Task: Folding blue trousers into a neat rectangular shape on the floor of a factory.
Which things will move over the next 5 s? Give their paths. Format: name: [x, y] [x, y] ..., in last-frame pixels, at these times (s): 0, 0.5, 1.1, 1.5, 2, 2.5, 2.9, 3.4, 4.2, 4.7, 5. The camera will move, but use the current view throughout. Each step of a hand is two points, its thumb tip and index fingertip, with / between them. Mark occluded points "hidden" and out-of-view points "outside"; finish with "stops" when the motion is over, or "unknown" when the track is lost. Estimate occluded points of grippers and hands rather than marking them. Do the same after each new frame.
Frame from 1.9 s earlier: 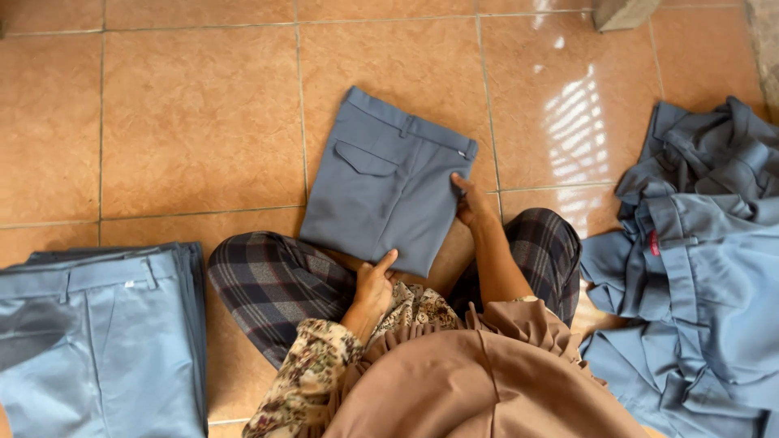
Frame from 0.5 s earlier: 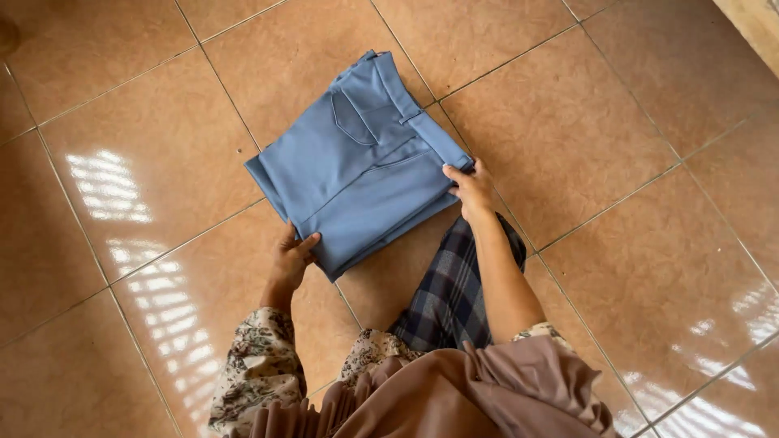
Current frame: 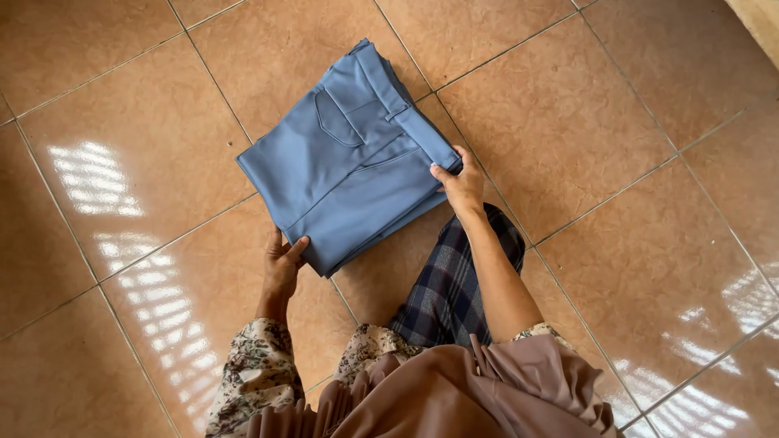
blue trousers: [347, 161] [364, 148] stops
left hand: [306, 238]/[278, 214] [279, 191]/[247, 179] [444, 152]/[425, 123] [564, 187]/[557, 153] [667, 276]/[673, 244] outside outside outside outside outside outside
right hand: [432, 168]/[453, 148] [424, 168]/[440, 136] [481, 171]/[503, 139] [587, 214]/[627, 195] [681, 312]/[729, 314] outside outside outside outside outside outside

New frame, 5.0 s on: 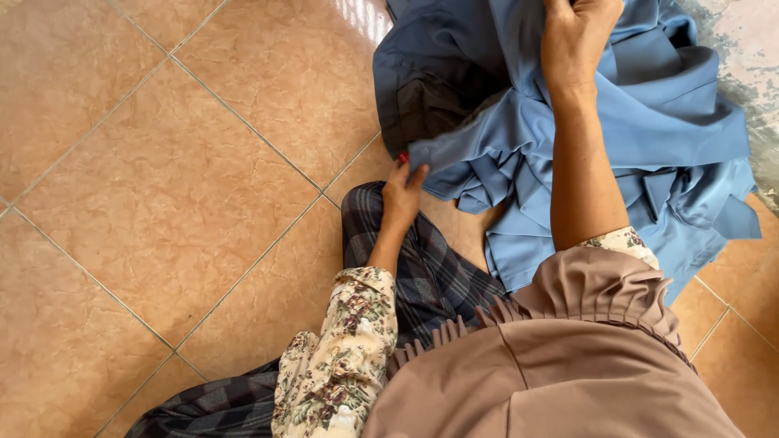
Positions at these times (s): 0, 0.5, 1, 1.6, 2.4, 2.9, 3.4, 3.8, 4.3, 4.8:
blue trousers: [566, 103] [552, 125] [532, 138] [448, 176] [290, 230] [278, 231] [175, 313] [162, 337] [155, 341] [160, 345]
left hand: [426, 170]/[423, 164] [359, 145]/[356, 152] [344, 171]/[322, 159] [224, 265]/[215, 252] outside [198, 305]/[218, 310] [162, 404]/[127, 422] [99, 424]/outside [257, 313]/[248, 299] [215, 325]/[215, 313]
right hand: outside/[567, 22] [399, 140]/[403, 136] [358, 200]/[360, 179] [303, 254]/[277, 245] [265, 300]/[245, 299] [252, 307]/[232, 299] [289, 278]/[264, 274] [295, 279]/[266, 272] [347, 195]/[348, 161] [326, 170]/[333, 164]

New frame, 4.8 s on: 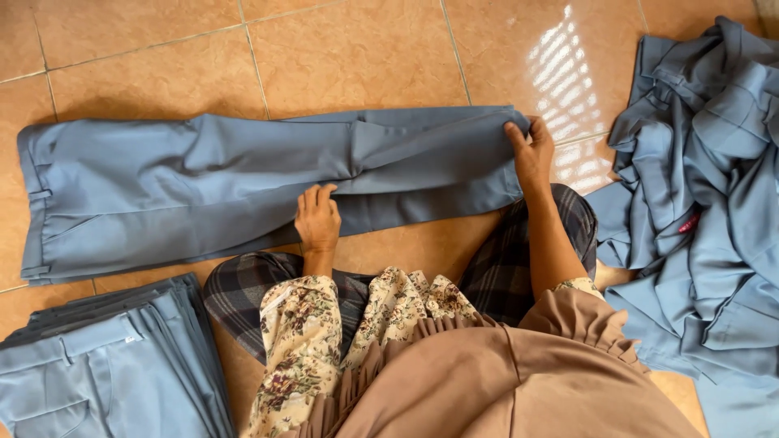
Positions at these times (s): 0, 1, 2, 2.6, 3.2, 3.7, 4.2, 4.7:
blue trousers: [274, 185] [260, 192] [252, 201] [238, 228] [234, 232] [248, 209] [251, 203] [259, 207]
left hand: [326, 197]/[334, 187] [322, 222]/[326, 201] [301, 179]/[307, 176] [305, 152]/[299, 148] [294, 149]/[288, 145] [404, 194]/[404, 170] [330, 153]/[312, 127] [389, 215]/[377, 190]
right hand: [507, 124]/[514, 123] [497, 131]/[510, 102] [491, 170]/[507, 142] [490, 183]/[499, 169] [490, 174]/[499, 171] [413, 186]/[410, 160] [454, 155]/[468, 131] [433, 167]/[437, 144]

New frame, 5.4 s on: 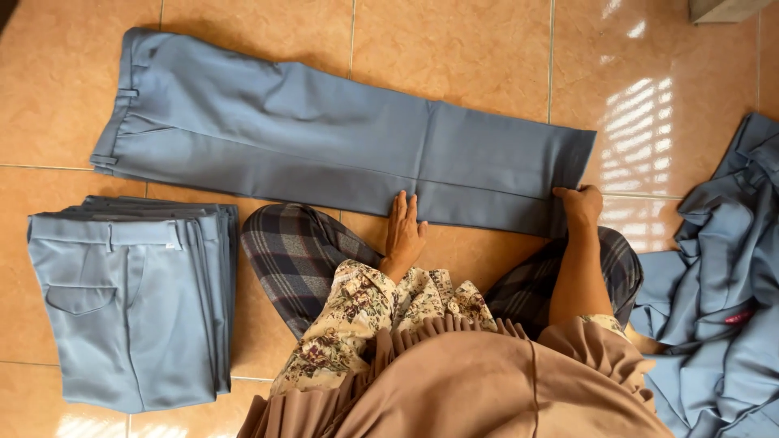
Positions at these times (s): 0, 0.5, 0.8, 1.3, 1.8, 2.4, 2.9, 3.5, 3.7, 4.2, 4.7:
blue trousers: [343, 146] [438, 159] [434, 169] [392, 159] [390, 164] [390, 161] [393, 164] [492, 171] [532, 182] [461, 169] [449, 167]
left hand: [425, 223]/[414, 195] [508, 224]/[500, 204] [536, 223]/[535, 216] [412, 170]/[396, 163] [447, 193]/[449, 164] [430, 194]/[424, 166] [429, 196]/[424, 169] [507, 221]/[495, 195] [557, 229]/[543, 205] [391, 161]/[383, 169] [381, 190]/[354, 174]
right hand: [554, 190]/[572, 191] [723, 179]/[716, 159] [639, 155]/[646, 138] [452, 178]/[464, 159] [466, 185]/[478, 162] [527, 164]/[543, 147] [535, 213]/[556, 206] [685, 162]/[677, 169] [657, 147]/[657, 152] [429, 200]/[426, 189] [454, 236]/[465, 203]

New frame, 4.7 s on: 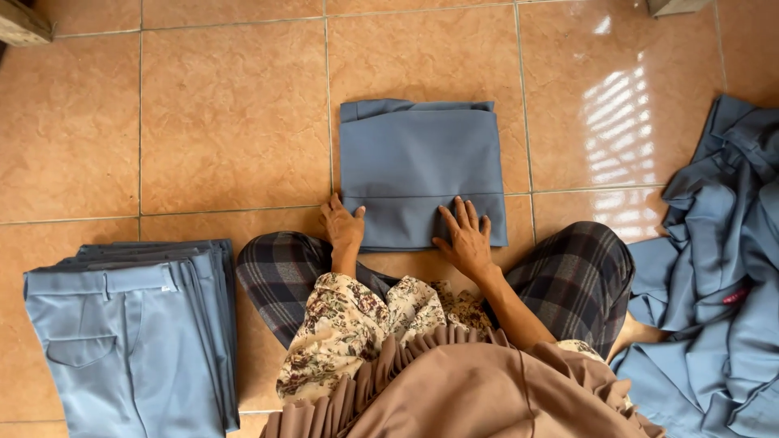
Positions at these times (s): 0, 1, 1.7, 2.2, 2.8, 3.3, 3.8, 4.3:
blue trousers: [421, 176] [382, 182] [421, 154] [430, 135] [424, 135] [425, 133] [422, 138] [438, 154]
left hand: [363, 209]/[335, 198] [378, 162]/[347, 147] [358, 172]/[349, 174] [363, 153]/[352, 161] [370, 209]/[362, 212] [354, 197]/[358, 200] [367, 207]/[359, 211] [363, 207]/[354, 194]
right hand: [436, 240]/[442, 208] [443, 241]/[442, 231] [486, 205]/[487, 200] [508, 175]/[513, 169] [493, 199]/[499, 201] [505, 186]/[508, 197] [500, 192]/[506, 201] [506, 223]/[516, 224]

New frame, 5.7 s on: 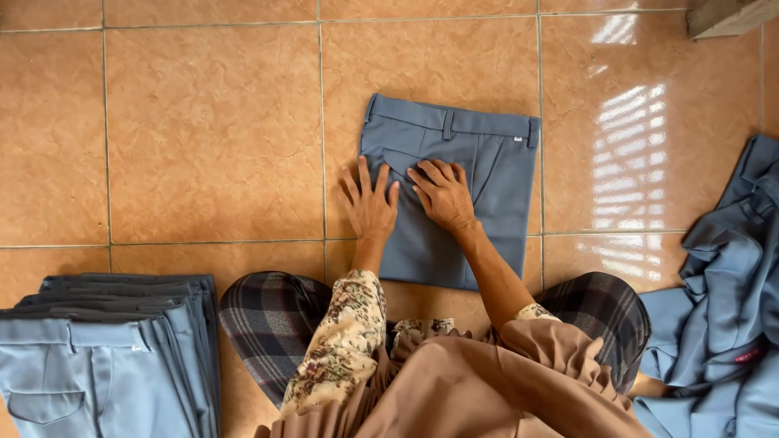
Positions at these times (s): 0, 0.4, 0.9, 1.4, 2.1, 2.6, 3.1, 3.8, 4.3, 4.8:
blue trousers: [450, 195] [447, 198] [444, 203] [454, 204] [445, 200] [435, 240] [225, 329] [105, 437] outside outside
left hand: [397, 184]/[384, 163] [412, 175]/[407, 146] [419, 197]/[412, 167] [382, 218]/[364, 201] [450, 261]/[426, 266] [416, 299]/[405, 289] [199, 390]/[203, 355] outside outside [143, 370]/[98, 374]
right hand: [412, 185]/[407, 170] [432, 175]/[437, 148] [475, 197]/[493, 168] [493, 231]/[511, 208] [477, 258]/[488, 249] [519, 212]/[520, 209] [308, 220]/[311, 187] [151, 388]/[169, 333] [133, 389]/[136, 342] [160, 349]/[137, 320]

